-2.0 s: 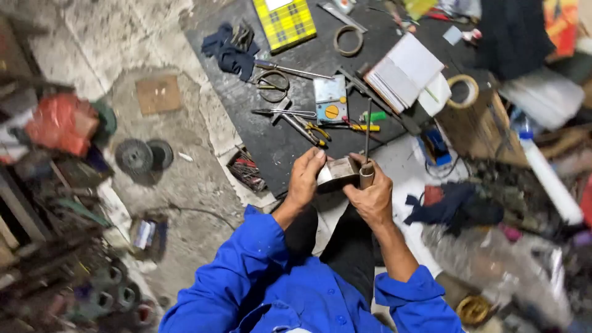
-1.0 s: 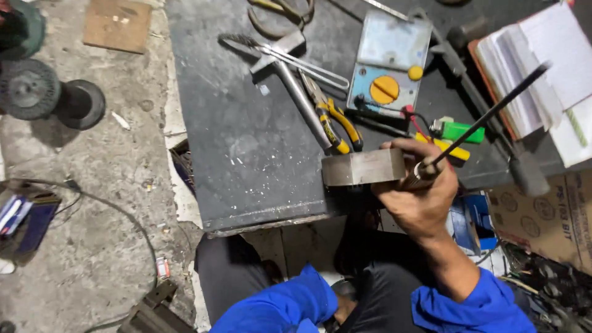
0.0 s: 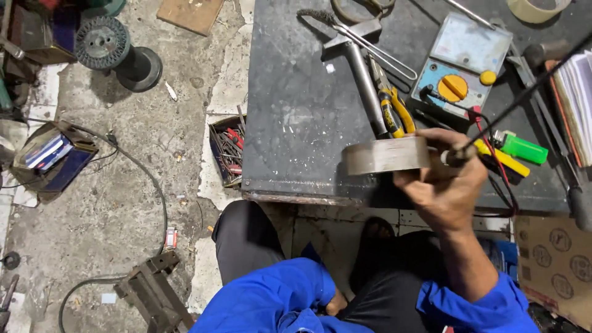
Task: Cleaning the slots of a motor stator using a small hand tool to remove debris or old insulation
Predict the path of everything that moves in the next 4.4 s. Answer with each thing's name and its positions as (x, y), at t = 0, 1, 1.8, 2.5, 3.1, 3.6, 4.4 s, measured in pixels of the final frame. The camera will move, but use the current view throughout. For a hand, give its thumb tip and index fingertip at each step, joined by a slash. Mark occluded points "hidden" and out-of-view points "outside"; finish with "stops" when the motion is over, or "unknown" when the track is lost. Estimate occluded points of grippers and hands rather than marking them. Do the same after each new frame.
slotted metal stator core: (386, 155) (408, 156) (339, 194) (353, 183) (354, 175) (345, 168) (328, 178)
thin file with wooden handle: (476, 139) (483, 143) (385, 257) (375, 246) (368, 219) (358, 281) (407, 282)
left hand: (354, 303)/(359, 293) (411, 196)/(410, 122) (346, 185)/(365, 154) (371, 166)/(378, 157) (381, 161)/(373, 159) (406, 151)/(365, 150) (348, 153)/(341, 141)
right hand: (395, 168)/(423, 135) (417, 166)/(437, 129) (392, 290)/(405, 275) (377, 268)/(375, 250) (366, 267)/(374, 235) (362, 316)/(372, 296) (414, 321)/(429, 307)

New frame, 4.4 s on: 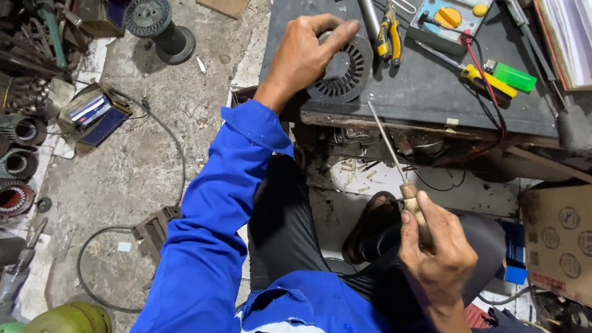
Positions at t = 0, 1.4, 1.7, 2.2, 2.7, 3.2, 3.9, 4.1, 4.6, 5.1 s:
slotted metal stator core: (339, 67) (360, 71) (353, 69) (369, 73) (369, 65) (376, 71) (357, 78) stops
thin file with wooden handle: (402, 176) (394, 170) (405, 158) (382, 108) (380, 114) (397, 167) (385, 175) (380, 172) (358, 106) (360, 120)
left hand: (356, 27)/(352, 39) (397, 50)/(376, 46) (392, 44)/(371, 46) (412, 64)/(384, 56) (407, 63)/(390, 48) (445, 51)/(402, 51) (358, 58)/(359, 70) (354, 59)/(354, 71) (339, 60)/(338, 77) (336, 60)/(339, 74)
right hand: (407, 213)/(422, 195) (403, 208)/(407, 178) (408, 194)/(421, 171) (380, 135)/(385, 112) (379, 147)/(390, 123) (397, 203)/(412, 181) (390, 209)/(400, 186) (384, 206)/(394, 185) (353, 136)/(358, 108) (357, 152)/(368, 128)

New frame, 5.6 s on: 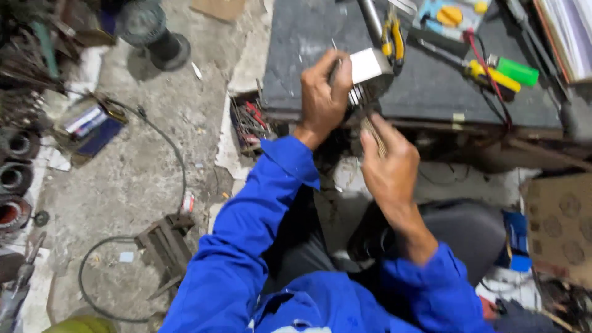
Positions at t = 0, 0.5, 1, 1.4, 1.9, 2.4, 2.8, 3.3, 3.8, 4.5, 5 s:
slotted metal stator core: (363, 77) (362, 75) (361, 74) (358, 74) (357, 73) (360, 76) (360, 75) (361, 73) (362, 75) (356, 69) (346, 65)
thin file with wooden handle: (364, 115) (365, 119) (370, 140) (387, 182) (390, 166) (365, 102) (365, 108) (374, 129) (382, 142) (375, 124) (385, 158)
left hand: (347, 62)/(349, 72) (343, 58)/(345, 72) (345, 60)/(347, 71) (342, 55)/(342, 71) (339, 53)/(341, 70) (342, 58)/(341, 74) (342, 59)/(345, 71) (342, 57)/(342, 74) (345, 59)/(346, 73) (337, 44)/(338, 64) (321, 31)/(332, 56)
right hand: (366, 134)/(372, 115) (368, 145)/(370, 118) (373, 178)/(381, 144) (393, 218)/(398, 185) (393, 202)/(402, 176) (361, 136)/(367, 105) (365, 137)/(377, 110) (381, 157)/(387, 132) (391, 173)/(395, 150) (379, 156)/(383, 126) (392, 194)/(398, 169)

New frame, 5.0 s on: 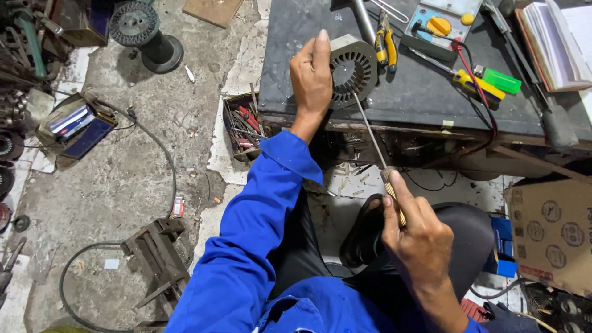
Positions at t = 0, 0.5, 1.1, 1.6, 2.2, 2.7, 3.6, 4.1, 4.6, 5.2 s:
slotted metal stator core: (346, 72) (358, 76) (359, 79) (359, 81) (358, 81) (361, 77) (378, 71) (372, 75) (364, 71) (380, 75)
thin file with wooden handle: (383, 163) (377, 149) (394, 166) (373, 123) (378, 135) (368, 113) (385, 126) (379, 123) (421, 171) (379, 116)
left hand: (322, 39)/(331, 63) (341, 59)/(345, 73) (345, 62)/(345, 76) (345, 65)/(345, 78) (346, 65)/(344, 77) (348, 58)/(347, 73) (382, 45)/(361, 67) (374, 53)/(355, 70) (366, 28)/(349, 53) (391, 47)/(376, 65)
right hand: (390, 198)/(395, 173) (379, 177)/(388, 151) (401, 201)/(407, 177) (372, 151)/(377, 122) (381, 165)/(387, 137) (364, 142)/(374, 110) (387, 158)/(396, 130) (384, 151)/(390, 127) (425, 210)/(436, 179) (374, 139)/(385, 113)

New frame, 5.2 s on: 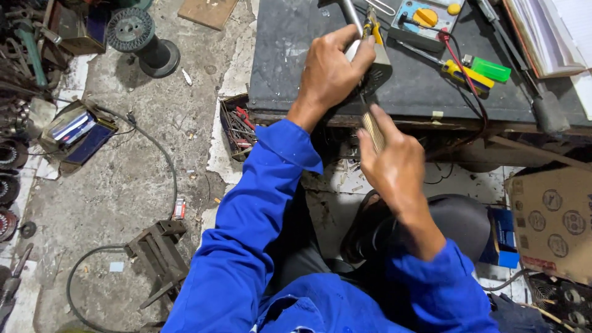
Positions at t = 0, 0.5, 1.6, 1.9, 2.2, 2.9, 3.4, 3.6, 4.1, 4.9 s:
slotted metal stator core: (363, 68) (358, 67) (362, 69) (364, 69) (367, 73) (368, 71) (342, 75) (339, 76) (331, 79) (336, 77)
thin file with wooden handle: (365, 109) (370, 129) (363, 111) (395, 159) (369, 103) (366, 107) (374, 159) (369, 166) (354, 150) (345, 122)
left hand: (371, 39)/(358, 59) (360, 39)/(362, 52) (373, 39)/(356, 55) (368, 36)/(356, 58) (369, 40)/(362, 57) (370, 37)/(361, 55) (359, 42)/(350, 56) (357, 43)/(339, 61) (340, 50)/(324, 66) (344, 45)/(330, 62)
right hand: (362, 133)/(371, 106) (370, 162)/(380, 135) (363, 143)/(369, 112) (400, 199)/(406, 171) (364, 133)/(369, 104) (365, 138)/(369, 105) (385, 187)/(388, 160) (378, 199)/(382, 177) (359, 175)/(363, 148) (350, 151)/(356, 125)

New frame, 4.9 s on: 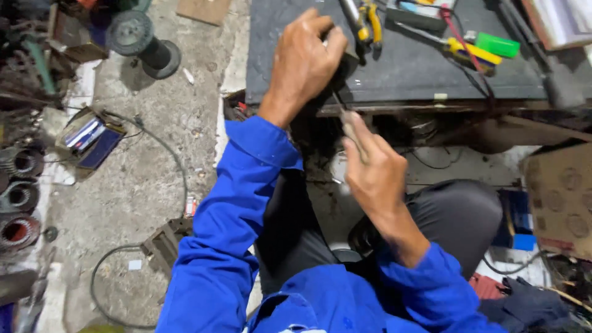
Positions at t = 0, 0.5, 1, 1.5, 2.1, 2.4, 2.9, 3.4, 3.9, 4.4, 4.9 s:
thin file with wooden handle: (343, 111) (357, 145) (341, 103) (343, 109) (343, 100) (344, 102) (386, 164) (367, 148) (345, 105) (368, 151) (363, 137)
left hand: (337, 31)/(325, 50) (334, 27)/(318, 52) (335, 31)/(324, 50) (341, 33)/(332, 50) (345, 30)/(324, 48) (343, 31)/(329, 50) (349, 34)/(345, 30) (355, 33)/(349, 35) (354, 28)/(350, 34) (345, 30)/(343, 37) (354, 28)/(351, 36)
right hand: (350, 140)/(354, 113) (363, 182)/(370, 151) (345, 130)/(345, 101) (351, 137)/(353, 108) (344, 114)/(347, 87) (348, 118)/(351, 94) (399, 196)/(402, 171) (371, 179)/(374, 161) (346, 135)/(352, 102) (374, 188)/(382, 157) (367, 159)/(374, 133)

